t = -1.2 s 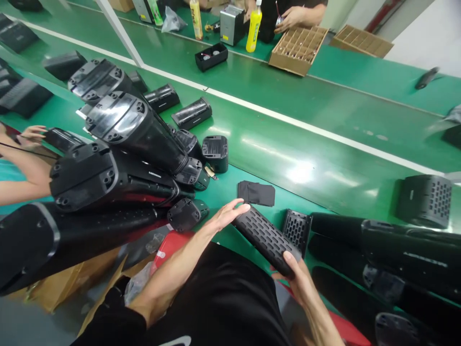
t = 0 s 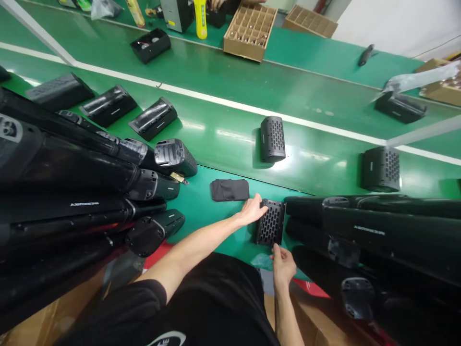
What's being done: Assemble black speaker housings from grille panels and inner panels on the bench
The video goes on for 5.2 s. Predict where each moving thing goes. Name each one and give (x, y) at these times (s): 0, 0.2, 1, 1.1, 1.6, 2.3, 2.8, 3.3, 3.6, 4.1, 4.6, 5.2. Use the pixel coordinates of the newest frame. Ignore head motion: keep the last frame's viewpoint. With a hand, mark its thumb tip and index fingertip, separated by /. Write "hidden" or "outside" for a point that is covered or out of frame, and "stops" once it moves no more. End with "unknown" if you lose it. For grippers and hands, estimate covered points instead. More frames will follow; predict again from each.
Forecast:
curved perforated grille panel: (269, 224) (276, 233) (225, 233) (226, 233) (226, 233) (226, 233) (226, 233) (226, 233) (226, 233) (228, 235) (230, 236) (225, 231)
black mesh fabric liner: (230, 190) (230, 190) (231, 192) (232, 190) (233, 192) (233, 190) (286, 175) (251, 205) (240, 221) (230, 232) (228, 232) (224, 231)
left hand: (266, 209)/(261, 203) (267, 208)/(261, 204) (210, 220)/(207, 224) (216, 210)/(219, 205) (214, 197)/(217, 190) (215, 194)/(220, 191) (217, 194)/(220, 191) (238, 204)/(239, 200) (235, 224)/(232, 213) (221, 212)/(220, 227) (218, 223)/(219, 226) (209, 227)/(205, 218)
right hand: (279, 245)/(280, 253) (288, 257)/(289, 263) (221, 195)/(225, 197) (227, 194)/(228, 196) (219, 194)/(224, 196) (232, 189)/(234, 193) (295, 166)/(296, 175) (260, 200)/(255, 197) (253, 217)/(250, 213) (240, 227)/(239, 223) (240, 224)/(240, 223) (236, 224)/(238, 219)

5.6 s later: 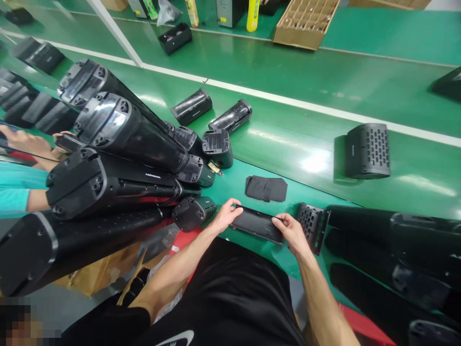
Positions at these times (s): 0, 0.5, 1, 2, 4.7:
glossy black speaker housing: (230, 117) (230, 117) (230, 117) (230, 117) (281, 145)
curved perforated grille panel: (257, 225) (265, 236) (268, 237) (269, 238) (265, 208)
black mesh fabric liner: (257, 224) (265, 236) (269, 237) (270, 236) (259, 197)
left hand: (243, 209)/(240, 207) (248, 219)/(250, 211) (248, 221)/(253, 211) (246, 218)/(254, 209) (251, 202)/(264, 188)
right hand: (272, 217)/(275, 221) (288, 232)/(287, 229) (296, 236)/(295, 229) (295, 238)/(294, 228) (284, 156)/(293, 136)

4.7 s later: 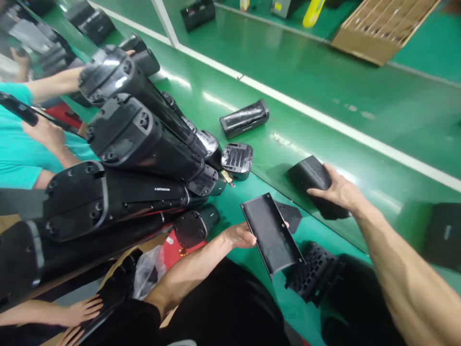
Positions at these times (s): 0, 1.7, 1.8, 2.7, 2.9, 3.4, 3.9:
glossy black speaker housing: (317, 185) (252, 343) outside outside outside outside outside
curved perforated grille panel: (272, 234) hidden hidden hidden hidden outside hidden
left hand: (263, 240)/(279, 221) (280, 285)/(303, 248) (286, 289)/(303, 248) (290, 293)/(314, 239) (304, 281)/(303, 226) (281, 284)/(309, 327) (258, 309)/(269, 249)
right hand: (310, 187)/(327, 165) (288, 318)/(353, 296) (275, 320)/(353, 330) outside outside outside/(388, 312) outside/(349, 313)

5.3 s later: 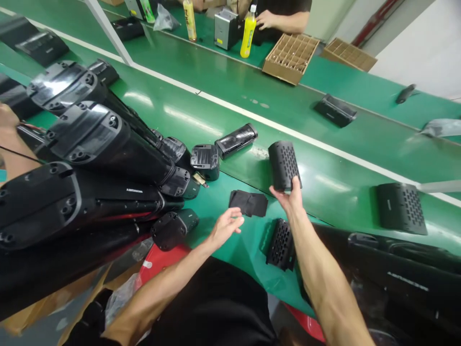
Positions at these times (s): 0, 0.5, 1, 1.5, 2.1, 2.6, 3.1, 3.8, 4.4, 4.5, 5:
glossy black speaker housing: (284, 167) (346, 207) stops
curved perforated grille panel: (287, 165) (352, 208) stops
curved perforated grille panel: (280, 243) (283, 240) (236, 240) (238, 244) (238, 244) (238, 244) (239, 243) (241, 245) (252, 256) (253, 258) (254, 260)
black mesh fabric liner: (248, 203) (248, 203) (248, 201) (251, 201) (320, 204) (261, 237) (238, 237) (241, 243) (250, 251) (251, 253) (251, 255)
left hand: (245, 219)/(240, 211) (283, 235)/(277, 232) (236, 246)/(227, 254) (235, 199)/(234, 199) (238, 197)/(234, 195) (254, 238)/(248, 228) (232, 228)/(235, 221) (231, 230)/(226, 227) (235, 238)/(230, 231) (235, 241)/(231, 233) (235, 237)/(231, 234)
right hand: (295, 179)/(288, 180) (302, 240)/(301, 240) (240, 205)/(244, 208) (247, 205)/(246, 206) (326, 216)/(327, 215) (283, 240)/(265, 239) unknown

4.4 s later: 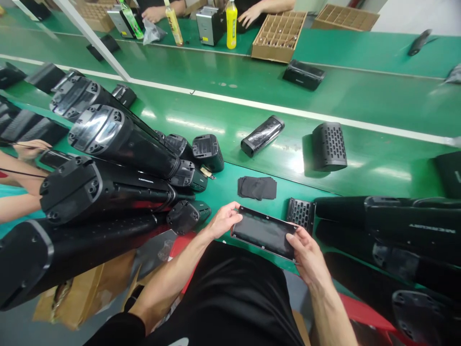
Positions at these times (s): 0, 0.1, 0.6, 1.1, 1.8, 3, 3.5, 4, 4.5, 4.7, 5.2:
curved perforated grille panel: (264, 233) (265, 234) (266, 235) (266, 235) (266, 233) (265, 231) (266, 226) (259, 217) stops
black mesh fabric liner: (264, 233) (265, 234) (266, 235) (266, 235) (266, 233) (266, 231) (266, 226) (259, 218) stops
left hand: (244, 216)/(240, 212) (244, 218)/(240, 213) (244, 214)/(241, 213) (244, 214)/(241, 213) (245, 210)/(242, 211) (245, 210)/(242, 210) (217, 208)/(243, 198) (249, 231)/(261, 203) (250, 231)/(259, 196) (250, 232)/(261, 200) (251, 233)/(262, 204)
right hand: (287, 233)/(288, 228) (288, 236)/(289, 228) (289, 238)/(291, 229) (289, 236)/(290, 227) (290, 234)/(291, 230) (290, 230)/(287, 222) (297, 224)/(293, 218) (289, 214)/(290, 204) (267, 209)/(274, 195) (267, 209)/(274, 197) (267, 210)/(272, 201)

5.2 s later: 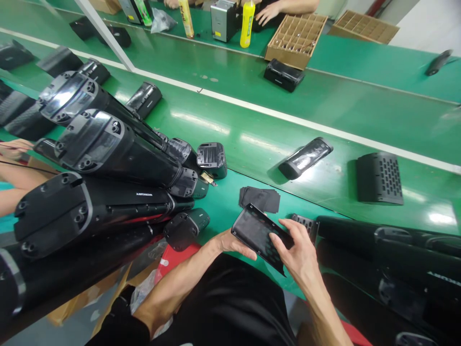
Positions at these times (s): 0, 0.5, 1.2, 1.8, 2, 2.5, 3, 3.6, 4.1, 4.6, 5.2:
glossy black speaker housing: (305, 158) (305, 158) (309, 152) (311, 150) (304, 150) (296, 150) (304, 171) (249, 306) (247, 301) (249, 302) (273, 272)
curved perforated grille panel: (262, 237) (262, 239) (258, 232) (259, 216) (257, 217) (261, 223) (254, 227) (246, 249) hidden hidden hidden
black mesh fabric liner: (261, 235) (260, 237) (258, 232) (259, 216) (257, 217) (260, 223) (254, 227) hidden hidden hidden hidden
left hand: (256, 260)/(268, 225) (257, 263)/(269, 227) (248, 256)/(256, 239) (247, 224)/(259, 217) (243, 224)/(256, 216) (248, 246)/(257, 204) (242, 241)/(261, 217) (250, 267)/(270, 241) (250, 261)/(267, 236) (254, 259)/(272, 242) (261, 238)/(271, 212)

